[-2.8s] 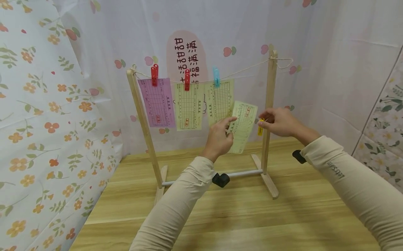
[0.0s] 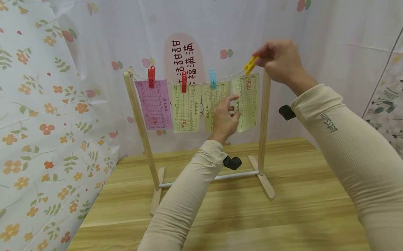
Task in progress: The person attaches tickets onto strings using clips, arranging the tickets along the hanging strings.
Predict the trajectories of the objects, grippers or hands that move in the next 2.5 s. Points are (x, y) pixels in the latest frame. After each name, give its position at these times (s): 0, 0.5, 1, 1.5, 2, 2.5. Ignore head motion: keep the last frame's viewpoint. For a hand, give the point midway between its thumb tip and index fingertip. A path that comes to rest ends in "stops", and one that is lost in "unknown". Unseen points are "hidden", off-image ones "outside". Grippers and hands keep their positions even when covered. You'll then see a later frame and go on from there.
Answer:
yellow plastic clip: (251, 65) (248, 65) (246, 70) stops
right hand: (259, 59) (255, 58) (254, 63) (252, 67) (250, 68) (247, 63)

